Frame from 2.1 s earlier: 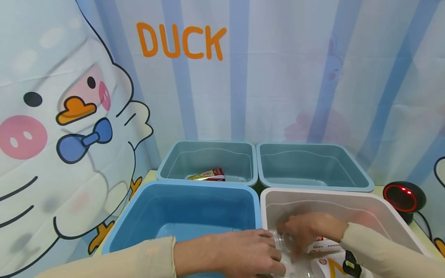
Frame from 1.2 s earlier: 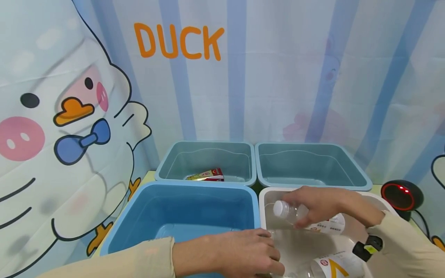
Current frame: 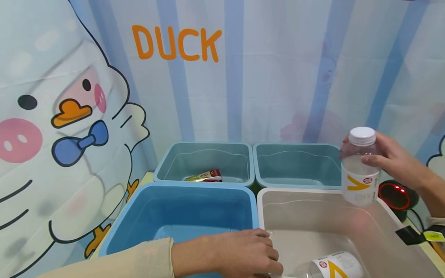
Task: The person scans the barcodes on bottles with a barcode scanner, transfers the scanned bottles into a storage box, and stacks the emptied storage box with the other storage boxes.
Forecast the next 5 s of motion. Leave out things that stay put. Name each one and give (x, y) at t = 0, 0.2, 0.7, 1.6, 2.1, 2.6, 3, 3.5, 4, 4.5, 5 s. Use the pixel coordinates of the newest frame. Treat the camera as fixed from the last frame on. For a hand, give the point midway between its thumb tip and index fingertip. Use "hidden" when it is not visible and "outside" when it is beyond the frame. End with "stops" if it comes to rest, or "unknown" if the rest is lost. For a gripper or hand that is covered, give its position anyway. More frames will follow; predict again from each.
clear bottle with white and yellow label: (360, 168) (372, 164) (397, 156) (403, 170) (397, 180) (398, 185) (396, 185) (403, 177) (392, 159) (367, 149) (338, 149)
right hand: (337, 148) (344, 146) (371, 135) (388, 147) (380, 157) (382, 162) (379, 163) (382, 151) (378, 137) (349, 130) (309, 136)

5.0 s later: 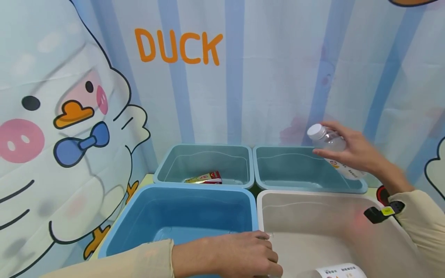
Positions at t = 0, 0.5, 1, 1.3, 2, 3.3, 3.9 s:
clear bottle with white and yellow label: (337, 152) (311, 159) (300, 170) (301, 173) hidden (290, 186) (290, 186)
right hand: (309, 139) (282, 153) (271, 166) (272, 167) (273, 167) (273, 230) (284, 254)

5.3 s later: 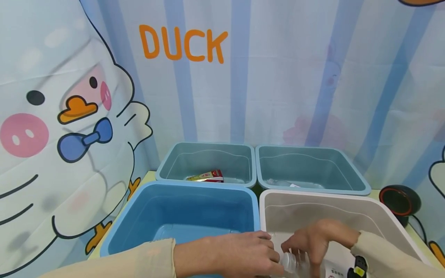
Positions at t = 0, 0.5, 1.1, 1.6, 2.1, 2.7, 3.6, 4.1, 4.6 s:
clear bottle with white and yellow label: (321, 269) (317, 242) (322, 209) (336, 185) (345, 175) (371, 163) (395, 156) (403, 159) (411, 169)
right hand: (290, 259) (285, 231) (292, 193) (312, 168) (328, 154) (347, 141) (376, 132) (389, 134) (398, 143)

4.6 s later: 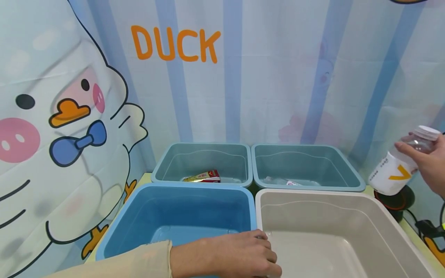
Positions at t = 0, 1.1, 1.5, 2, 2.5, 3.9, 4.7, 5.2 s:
clear bottle with white and yellow label: (401, 162) (394, 181) (393, 185) (393, 185) (401, 177) (339, 146) (301, 164) (297, 170)
right hand: (388, 137) (383, 157) (378, 162) (378, 163) (382, 154) (313, 134) (273, 163) (269, 169)

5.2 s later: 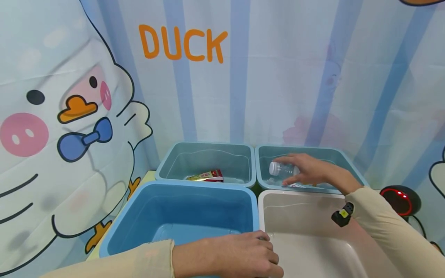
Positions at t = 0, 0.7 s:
clear bottle with white and yellow label: (301, 172) (297, 180)
right hand: (273, 171) (281, 166)

